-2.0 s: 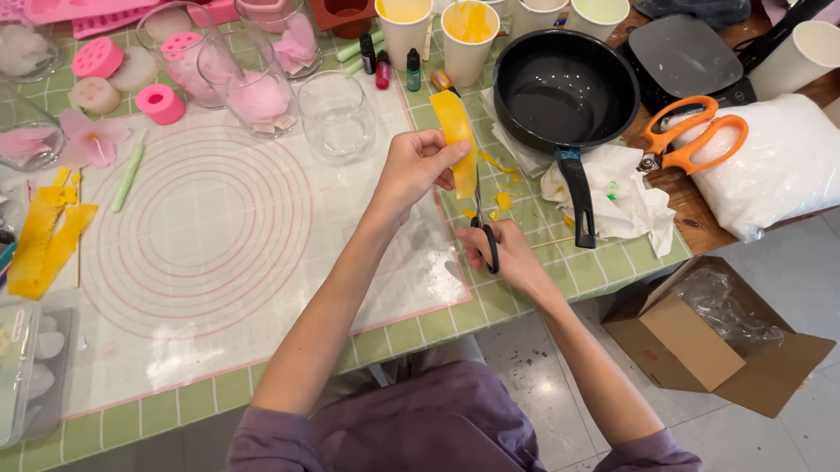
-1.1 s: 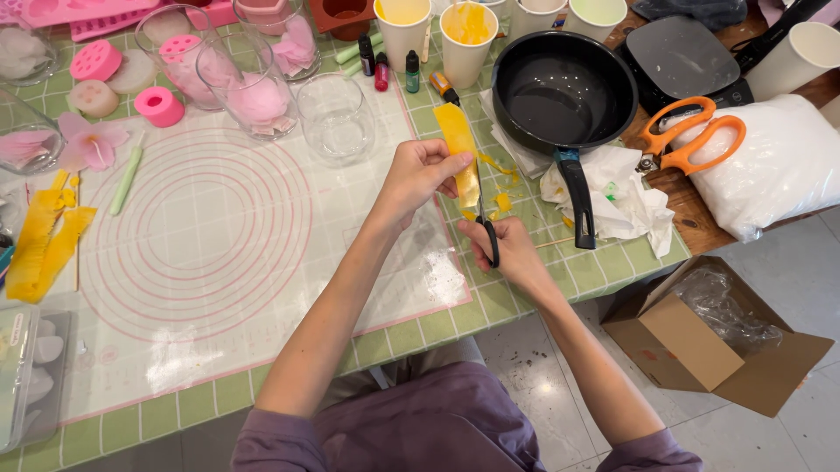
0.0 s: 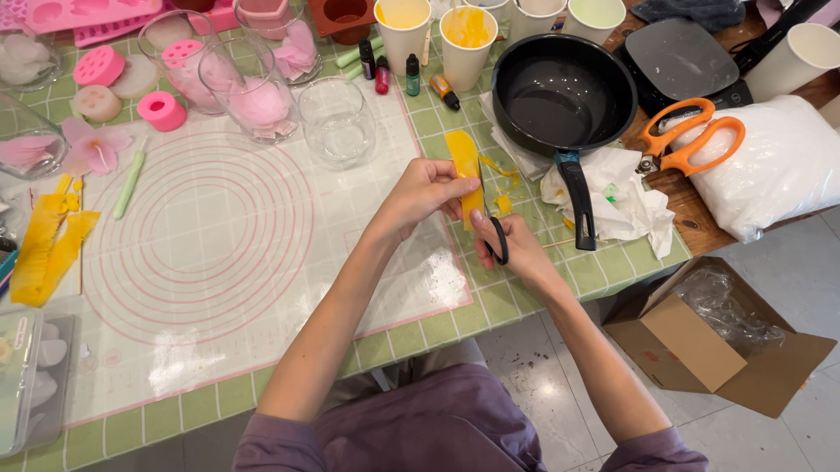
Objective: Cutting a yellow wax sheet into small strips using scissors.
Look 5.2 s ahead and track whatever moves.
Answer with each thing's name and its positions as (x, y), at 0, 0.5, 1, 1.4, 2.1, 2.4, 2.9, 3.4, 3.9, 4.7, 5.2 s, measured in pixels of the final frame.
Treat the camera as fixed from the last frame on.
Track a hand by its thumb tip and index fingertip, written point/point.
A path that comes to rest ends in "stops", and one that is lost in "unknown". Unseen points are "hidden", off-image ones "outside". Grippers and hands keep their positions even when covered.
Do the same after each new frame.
yellow wax strip: (467, 178) (471, 191) (477, 201) (478, 209) (467, 159) (477, 149) (491, 177) (483, 173) (464, 144) (297, 195) (265, 188)
black-handled scissors: (488, 216) (490, 215) (497, 215) (499, 215) (510, 211) (519, 213) (528, 205) (551, 199) (533, 205) (389, 174) (339, 216)
left hand: (476, 180)/(475, 189) (480, 195)/(475, 203) (485, 204)/(483, 211) (484, 213)/(481, 222) (469, 152)/(480, 162) (479, 139)/(488, 157) (493, 172)/(502, 176) (489, 173)/(493, 177) (472, 147)/(471, 157) (316, 182)/(324, 185) (279, 176)/(286, 173)
right hand: (477, 214)/(488, 259) (481, 213)/(489, 258) (485, 214)/(497, 256) (489, 212)/(499, 256) (526, 195)/(511, 254) (554, 190)/(520, 253) (567, 188)/(528, 247) (607, 191)/(550, 244) (532, 201)/(507, 245) (356, 180)/(355, 196) (322, 219)/(341, 250)

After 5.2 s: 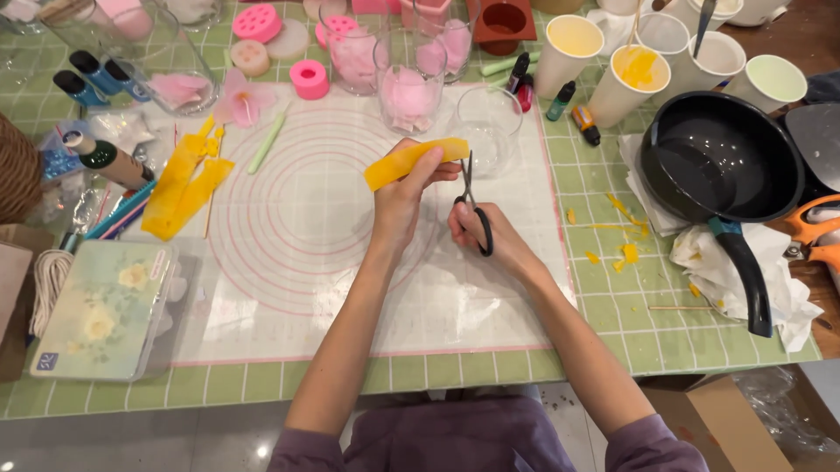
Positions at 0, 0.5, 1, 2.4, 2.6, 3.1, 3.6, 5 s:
right hand: (457, 203)/(458, 237) (470, 196)/(470, 229) (462, 199)/(470, 230) (456, 208)/(472, 236) (455, 207)/(475, 237) (454, 206)/(477, 241) (457, 204)/(471, 237) (453, 208)/(476, 243)

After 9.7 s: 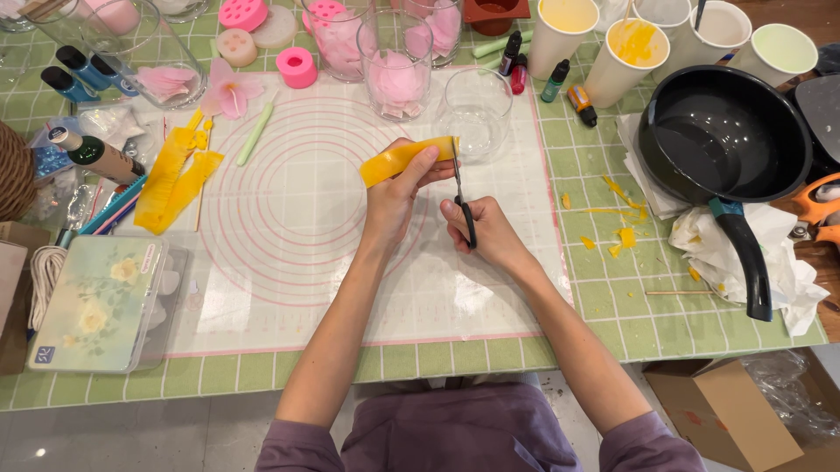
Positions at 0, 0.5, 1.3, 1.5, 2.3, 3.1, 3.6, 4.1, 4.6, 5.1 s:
yellow wax strip: (409, 155) (409, 156) (406, 155) (399, 155) (390, 167) (158, 150) (156, 163) (350, 141) (403, 130) (391, 137)
black-handled scissors: (461, 197) (460, 196) (460, 196) (466, 194) (461, 198) (456, 208) (454, 208) (476, 180) (473, 177) (468, 176)
left hand: (428, 149)/(433, 150) (429, 150)/(435, 149) (428, 149)/(434, 148) (422, 148)/(426, 143) (425, 168)/(421, 172) (185, 150)/(177, 152) (177, 168)/(168, 167) (386, 138)/(384, 132) (401, 113)/(439, 114) (414, 131)/(410, 108)
right hand: (443, 203)/(462, 240) (446, 199)/(464, 239) (446, 199)/(457, 235) (452, 195)/(460, 234) (438, 218)/(485, 222) (447, 237)/(475, 218) (444, 238)/(474, 219) (456, 202)/(497, 187) (462, 198)/(481, 197) (460, 191)/(441, 193)

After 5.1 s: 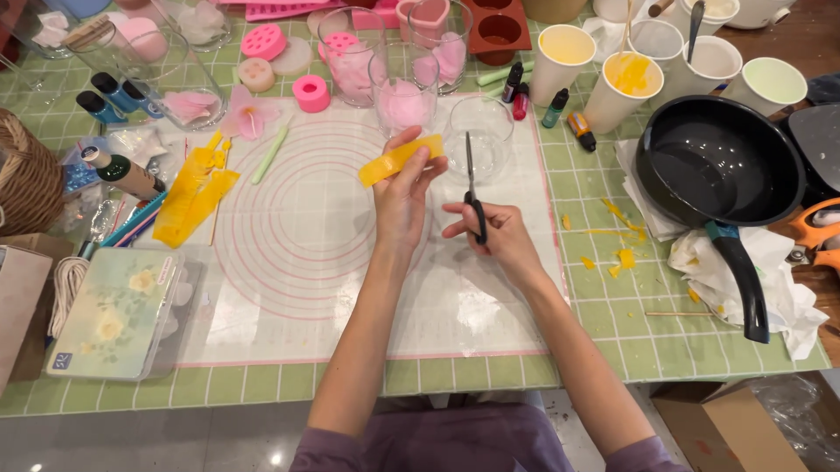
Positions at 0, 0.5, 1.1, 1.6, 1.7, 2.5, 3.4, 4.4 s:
yellow wax strip: (400, 157) (417, 165) stops
black-handled scissors: (472, 194) (466, 205) stops
left hand: (422, 152)/(419, 131) (441, 159)/(430, 140) (439, 161)/(427, 143) stops
right hand: (465, 208)/(446, 210) (457, 215)/(452, 234) (448, 216)/(453, 235) (446, 217)/(458, 239) (446, 217)/(458, 240) (443, 223)/(457, 239) (446, 221)/(461, 244) (447, 222)/(461, 245)

